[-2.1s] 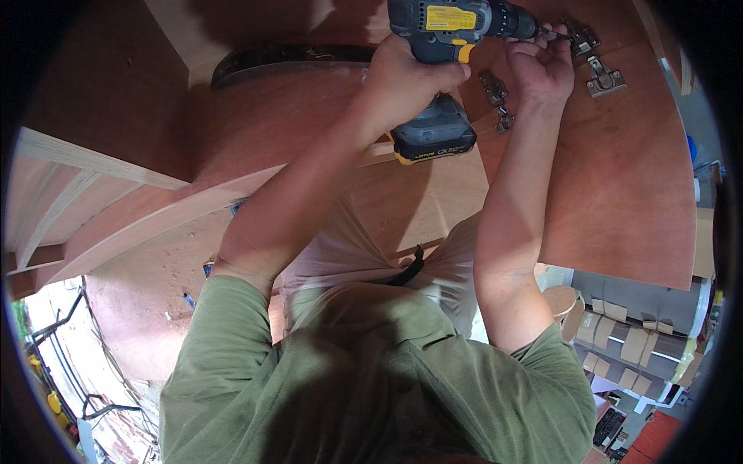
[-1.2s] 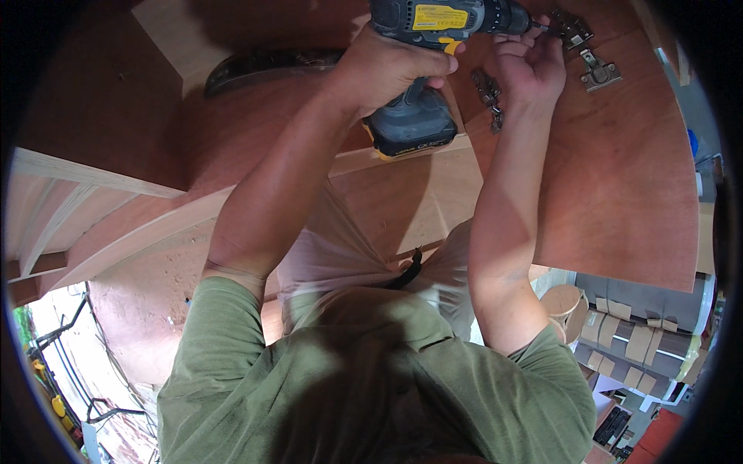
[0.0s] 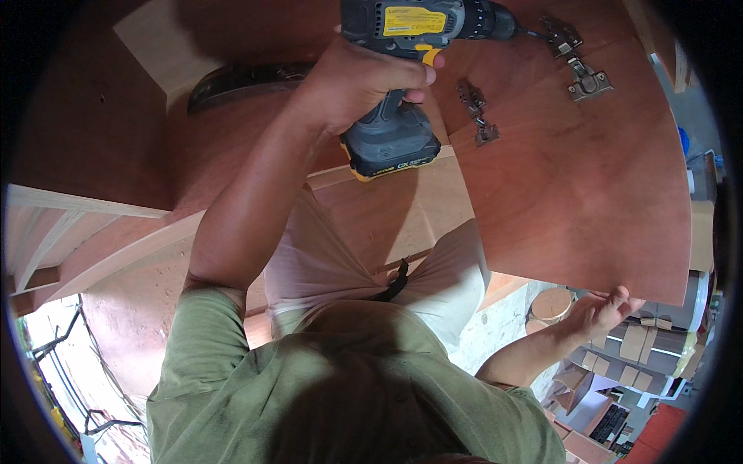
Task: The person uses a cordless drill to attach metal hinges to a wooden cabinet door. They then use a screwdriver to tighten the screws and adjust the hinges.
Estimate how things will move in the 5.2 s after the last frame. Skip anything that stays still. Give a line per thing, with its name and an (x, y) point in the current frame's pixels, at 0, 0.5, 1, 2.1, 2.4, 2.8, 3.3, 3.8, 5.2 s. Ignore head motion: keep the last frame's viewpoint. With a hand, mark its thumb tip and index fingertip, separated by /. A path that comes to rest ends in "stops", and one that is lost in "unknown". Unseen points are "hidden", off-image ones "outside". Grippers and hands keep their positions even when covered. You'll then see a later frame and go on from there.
black and yellow cordless drill: (401, 67) (400, 64) (403, 65) (417, 74) (340, 116) (250, 206) (260, 209) (289, 195) (317, 197)
small black screw: (543, 36) (543, 37) (541, 37) (535, 36) (480, 27) (354, 84) (341, 98) (404, 87) (432, 98)
left hand: (431, 74)/(441, 45) (433, 75)/(439, 48) (435, 76)/(442, 50) (447, 73)/(452, 47) (356, 113)/(359, 79) (251, 210)/(258, 170) (261, 214)/(263, 181) (291, 203)/(298, 167) (325, 199)/(329, 166)
right hand: (626, 293)/(646, 275) (618, 277)/(635, 264) (619, 277)/(634, 263) (622, 274)/(639, 261) (606, 336)/(627, 331) (403, 121)/(408, 119) (365, 90)/(369, 86) (418, 80)/(415, 78) (446, 94)/(438, 93)

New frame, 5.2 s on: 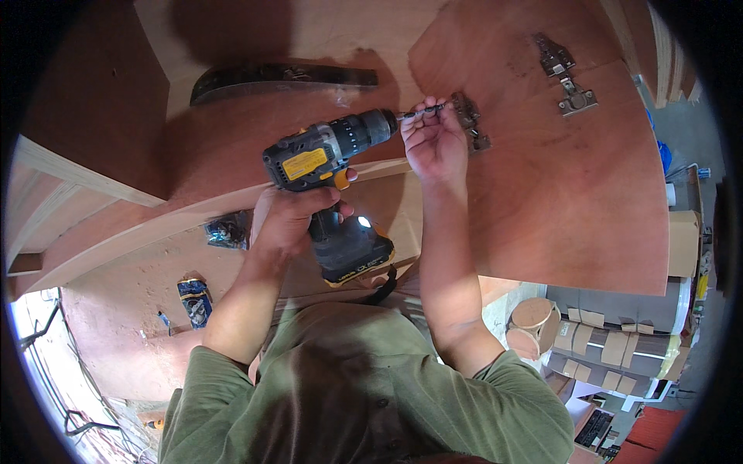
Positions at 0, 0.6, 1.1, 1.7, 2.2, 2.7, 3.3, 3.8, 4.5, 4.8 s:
black and yellow cordless drill: (326, 191) (345, 191) (372, 169) (374, 170) (381, 171) (383, 166) (375, 158) stops
small black screw: (439, 107) (428, 118) (442, 113) (440, 115) (445, 114) (445, 114) (445, 114) (423, 120) (430, 119) (432, 122)
left hand: (336, 193)/(338, 163) (360, 179)/(360, 159) (390, 160)/(390, 143) (393, 160)/(394, 142) (398, 160)/(399, 144) (398, 156)/(398, 137) (395, 147)/(400, 131) (391, 145)/(390, 133) (394, 146)/(395, 135) (396, 150)/(396, 138)
right hand: (448, 105)/(442, 103) (437, 116)/(434, 116) (452, 106)/(454, 108) (454, 106)/(456, 109) (460, 105)/(462, 107) (464, 102)/(462, 101) (464, 104)/(458, 105) (463, 188)/(446, 182) (466, 228)/(449, 222) (466, 235)/(451, 228)

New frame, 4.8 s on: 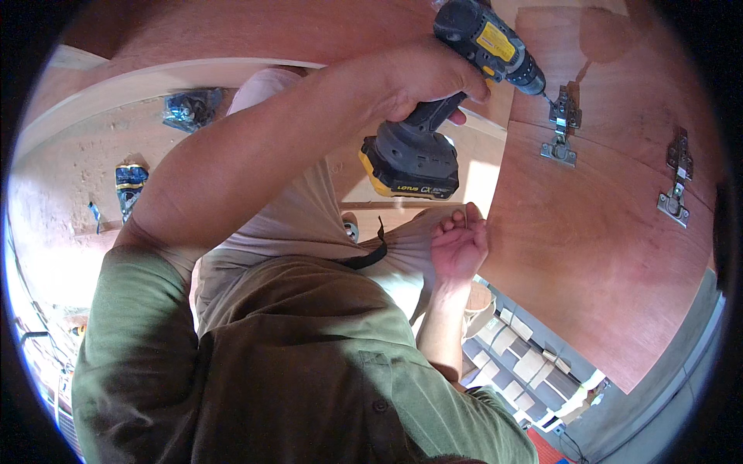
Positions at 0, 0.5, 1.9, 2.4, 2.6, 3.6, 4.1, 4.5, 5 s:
black and yellow cordless drill: (450, 90) (451, 85) (469, 84) (473, 86) (480, 89) (470, 89) (471, 94) (471, 98) (449, 110)
left hand: (494, 104)/(492, 87) (495, 99)/(493, 81) (510, 85)/(505, 72) (517, 85)/(513, 72) (517, 89)/(513, 76) (510, 95)/(506, 84) (504, 94)/(500, 83) (480, 89)/(479, 81) (498, 87)/(492, 81)
right hand: (483, 221)/(471, 205) (481, 221)/(470, 204) (482, 217)/(470, 201) (499, 216)/(487, 198) (499, 217)/(487, 199) (508, 218)/(496, 201) (510, 225)/(499, 209) (512, 233)/(501, 214) (501, 244)/(489, 226)

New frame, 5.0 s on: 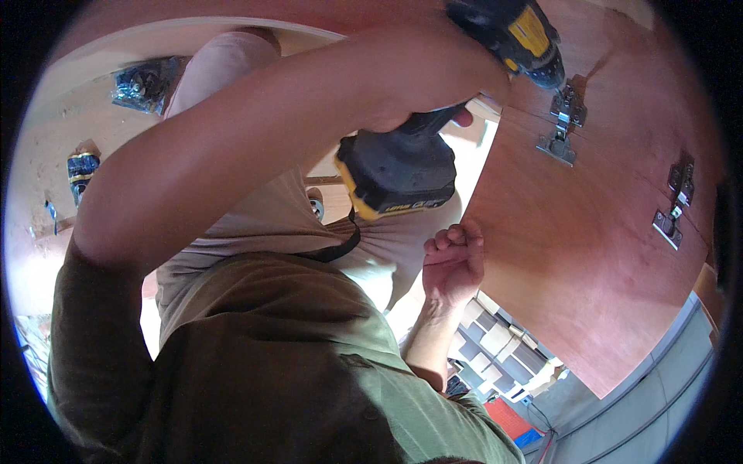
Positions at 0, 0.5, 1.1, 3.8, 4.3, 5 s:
black and yellow cordless drill: (453, 102) (181, 29) hidden (180, 28) outside (111, 111)
plywood cabinet door: (575, 258) (572, 260) (579, 256) (579, 256) (579, 256) (594, 256)
right hand: (482, 243)/(471, 223) (449, 230)/(434, 209) (424, 248)/(413, 237) (499, 47)/(505, 47) (504, 36)/(515, 29) (545, 356)/(548, 332)

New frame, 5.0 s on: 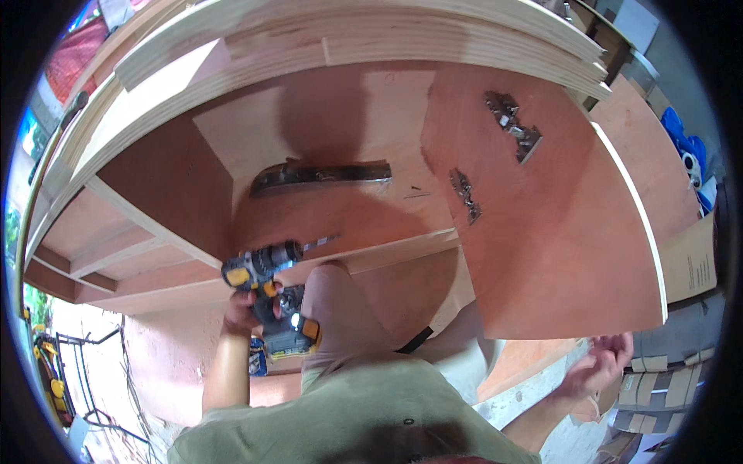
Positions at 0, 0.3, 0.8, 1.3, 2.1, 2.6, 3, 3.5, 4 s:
black and yellow cordless drill: (267, 297) (264, 327) (248, 334) (237, 327) (410, 265) (531, 287) (542, 266) (522, 230) (517, 226)
plywood cabinet door: (563, 244) (546, 244) (432, 186) (435, 156) (435, 156) (435, 156) (435, 156) (373, 131) (371, 128)
small black screw: (334, 237) (284, 260) (236, 281) (328, 246) (492, 186) (589, 232) (567, 166) (520, 165) (515, 168)
left hand: (249, 295)/(271, 276) (237, 326)/(258, 306) (220, 338)/(236, 294) (210, 339)/(225, 287) (428, 302)/(422, 253) (540, 320)/(533, 284) (455, 315)/(461, 289) (348, 247)/(341, 234) (343, 248)/(336, 234)
right hand: (611, 370)/(609, 345) (539, 370)/(527, 330) (423, 318)/(431, 298) (385, 315)/(390, 300) (439, 343)/(458, 322) (492, 317)/(530, 296) (546, 303)/(560, 259) (544, 254)/(532, 223) (538, 247)/(527, 219)

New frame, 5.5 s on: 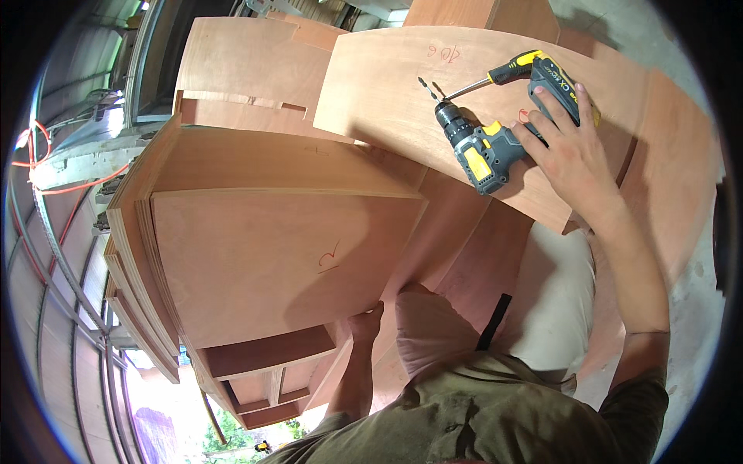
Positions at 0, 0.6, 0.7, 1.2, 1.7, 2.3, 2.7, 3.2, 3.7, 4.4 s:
black and yellow cordless drill: (509, 139) (502, 149) (502, 164) (502, 164) (502, 164) (502, 164) (502, 164) hidden hidden hidden
plywood cabinet door: (284, 261) (287, 250) (286, 251) (292, 258) (322, 264) (326, 269) (357, 327) (388, 368) (490, 271) (576, 203)
left hand: (380, 303)/(373, 298) (383, 302)/(376, 296) (384, 302)/(378, 296) (388, 308)/(382, 300) (411, 317)/(397, 305) (418, 321)/(400, 310) (452, 351)/(430, 331) (489, 378)/(490, 356) outside/(330, 458) outside
right hand: (540, 144)/(523, 123) (555, 154)/(561, 114) (568, 154)/(605, 116) (576, 155)/(601, 118) (571, 152)/(604, 122) (454, 345)/(484, 305) (393, 400)/(387, 378) (500, 388)/(506, 370) (559, 375)/(606, 359) (603, 369)/(655, 334)

